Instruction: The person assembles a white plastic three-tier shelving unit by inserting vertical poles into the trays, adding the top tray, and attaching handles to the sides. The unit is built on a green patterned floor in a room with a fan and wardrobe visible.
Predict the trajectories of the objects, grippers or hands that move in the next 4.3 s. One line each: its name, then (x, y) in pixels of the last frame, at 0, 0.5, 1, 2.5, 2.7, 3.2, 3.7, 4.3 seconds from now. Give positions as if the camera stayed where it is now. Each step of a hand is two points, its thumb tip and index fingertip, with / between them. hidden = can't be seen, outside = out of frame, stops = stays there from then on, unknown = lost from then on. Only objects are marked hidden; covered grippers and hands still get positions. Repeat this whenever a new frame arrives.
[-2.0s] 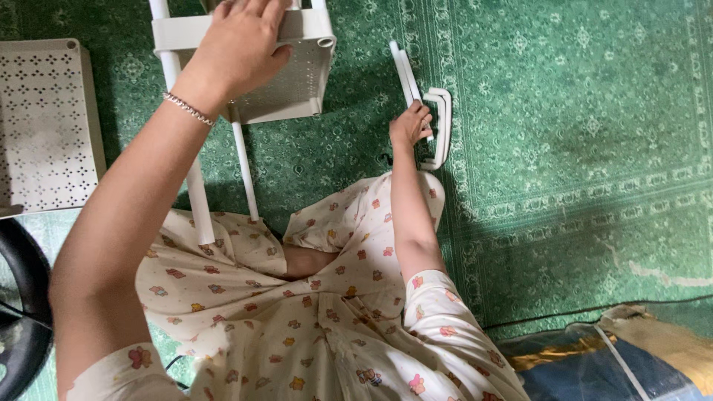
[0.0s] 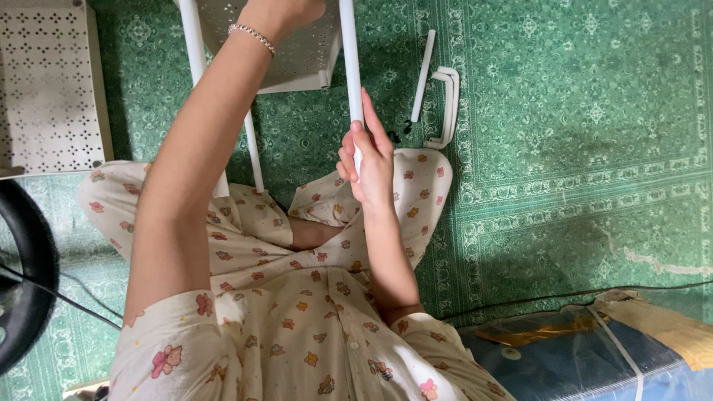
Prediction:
white plastic tiered shelving unit: hidden hidden hidden (307, 30) (298, 31) (288, 41) stops
white plastic pole: (352, 80) (358, 82) (365, 79) (251, 82) (223, 98) (201, 112) (196, 104) (196, 104)
white plastic pole: (423, 76) (423, 76) (423, 76) (423, 76) (423, 76) (423, 76) (423, 76) (431, 62)
right hand: (354, 126)/(362, 92) (368, 110)/(361, 85) (377, 109)/(364, 128) (399, 37)/(401, 10) (396, 32)/(396, 4) (377, 30)/(379, 2) (403, 64)/(412, 35) (404, 102)/(421, 95)

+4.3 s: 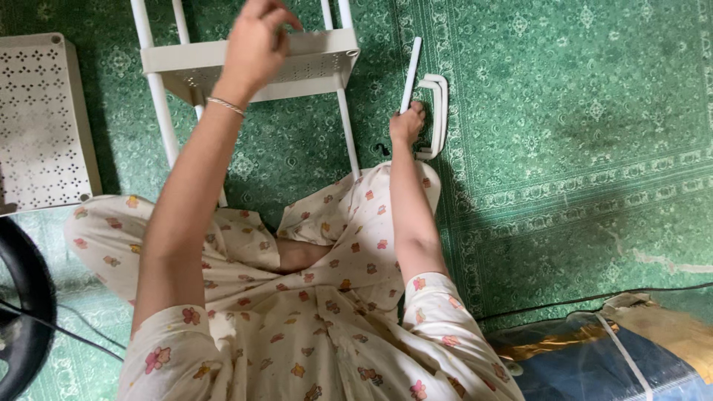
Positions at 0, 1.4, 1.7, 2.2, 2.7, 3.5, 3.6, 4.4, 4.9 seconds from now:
white plastic tiered shelving unit: (284, 65) (241, 68) (239, 67) (242, 69) (243, 66) (244, 67) (248, 62) (248, 70) (228, 64)
white plastic pole: (410, 78) (369, 105) (369, 104) (369, 98) (368, 88) (363, 93) (367, 92) (361, 104) (360, 115)
left hand: (279, 35)/(293, 28) (319, 50)/(324, 23) (319, 55)/(321, 27) (330, 54)/(332, 28) (326, 51)/(335, 25) (330, 50)/(333, 26) (333, 50)/(338, 23) (332, 52)/(340, 22) (288, 65)/(293, 12)
right hand: (398, 111)/(415, 102) (368, 145)/(363, 140) (365, 145)/(362, 139) (362, 145)/(367, 135) (372, 133)/(357, 128) (370, 125)/(365, 144) (374, 122)/(366, 143) (373, 127)/(367, 139) (388, 140)/(370, 148)

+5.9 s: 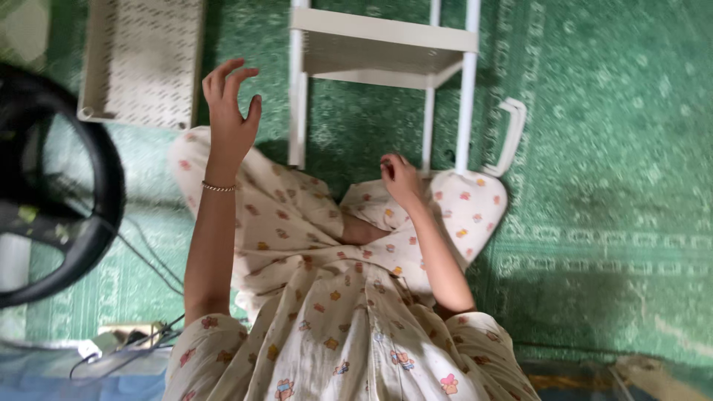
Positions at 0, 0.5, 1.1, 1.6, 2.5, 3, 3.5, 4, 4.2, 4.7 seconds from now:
white plastic tiered shelving unit: (381, 50) (381, 50) (381, 50) (381, 50) (364, 50) (368, 50) outside outside outside outside
white plastic pole: (295, 100) (295, 100) (295, 100) (295, 100) (295, 100) (295, 100) (213, 19) outside outside hidden
white plastic pole: (466, 111) (466, 111) (466, 111) (466, 111) (466, 111) (466, 111) (523, 33) (561, 80) outside outside
white perforated plastic tray: (143, 56) (155, 63) (156, 59) (132, 36) (199, 7) (262, 4) outside outside outside outside
left hand: (257, 94)/(257, 72) (161, 119)/(130, 115) (152, 118)/(134, 119) (138, 105)/(86, 84) (227, 83)/(213, 66) (232, 91)/(213, 62) outside outside outside outside
right hand: (383, 164)/(384, 158) (319, 135)/(317, 127) (335, 144)/(334, 135) (376, 149)/(379, 137) (428, 83)/(444, 66) (431, 70)/(434, 67) (462, 20)/(460, 31) outside outside outside

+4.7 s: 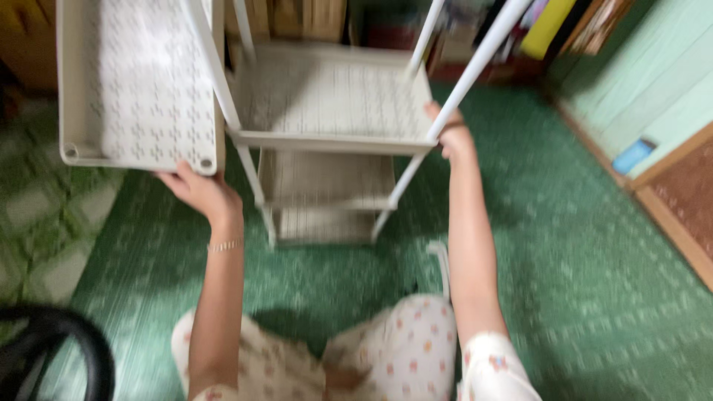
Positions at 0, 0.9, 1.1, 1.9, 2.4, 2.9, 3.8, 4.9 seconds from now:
white plastic tiered shelving unit: (329, 150) (330, 166) (326, 171) stops
white plastic pole: (479, 61) (476, 81) stops
white perforated plastic tray: (143, 78) outside outside outside outside outside outside outside
left hand: (181, 161)/(151, 158) (94, 126)/(65, 100) (111, 60)/(40, 29) outside outside outside outside (463, 91)/(454, 59)
right hand: (427, 102)/(428, 112) (412, 140)/(440, 125) (416, 141)/(461, 113) (506, 94)/(574, 44) (485, 39)/outside outside outside (495, 12)/(499, 6)

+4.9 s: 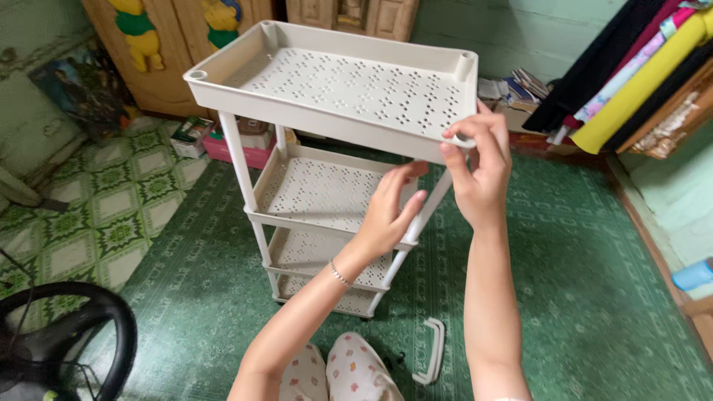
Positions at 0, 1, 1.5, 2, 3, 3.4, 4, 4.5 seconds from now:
white plastic tiered shelving unit: (323, 217) (327, 212) (323, 207) (314, 190) (337, 205) (344, 186) (335, 208) (334, 208)
white plastic pole: (431, 204) (444, 179) (426, 193) (388, 207) (288, 203) (245, 141) stops
white perforated plastic tray: (340, 89) (337, 89) (333, 85) (327, 83) (351, 87) (356, 86) (343, 86) (343, 86)
left hand: (423, 194)/(419, 166) (450, 172)/(453, 164) (454, 176)/(436, 161) (399, 167)/(400, 165) (269, 159)/(291, 167) (356, 194)/(348, 186) (421, 176)/(420, 162) (420, 179)/(420, 170)
right hand: (440, 139)/(446, 134) (451, 142)/(446, 134) (436, 141)/(432, 133) (487, 99)/(476, 76) (437, 145)/(435, 109) (441, 157)/(429, 132) (419, 147)/(413, 138) (418, 153)/(413, 146)

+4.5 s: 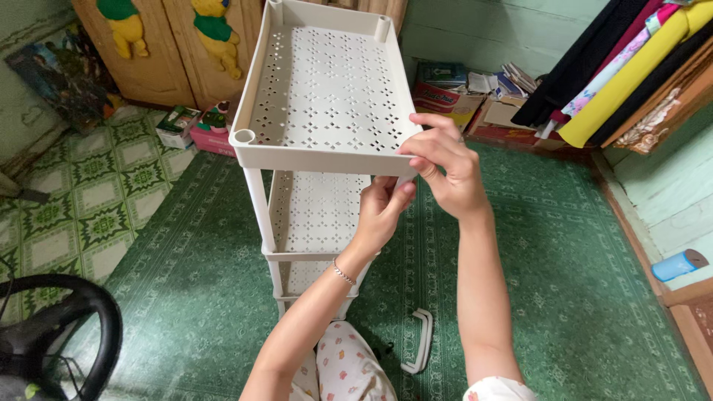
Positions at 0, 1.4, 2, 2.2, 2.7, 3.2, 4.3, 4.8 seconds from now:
white plastic tiered shelving unit: (321, 206) (306, 187) (323, 200) (315, 199) (301, 187) (282, 196) (292, 196) (290, 199)
white perforated plastic tray: (325, 87) (326, 82) (324, 89) (322, 86) (290, 74) (290, 74) (293, 91) (292, 90)
left hand: (409, 183)/(409, 172) (330, 177)/(345, 190) (243, 176)/(272, 186) (213, 166)/(244, 178) (174, 141)/(197, 130) (327, 168)/(315, 156) (404, 168)/(401, 155) (402, 171)/(403, 160)
right hand: (407, 160)/(402, 151) (368, 141)/(367, 142) (326, 139)/(315, 139) (293, 132)/(282, 125) (405, 140)/(442, 99) (384, 179)/(422, 144) (404, 137)/(392, 132) (338, 137)/(333, 57)

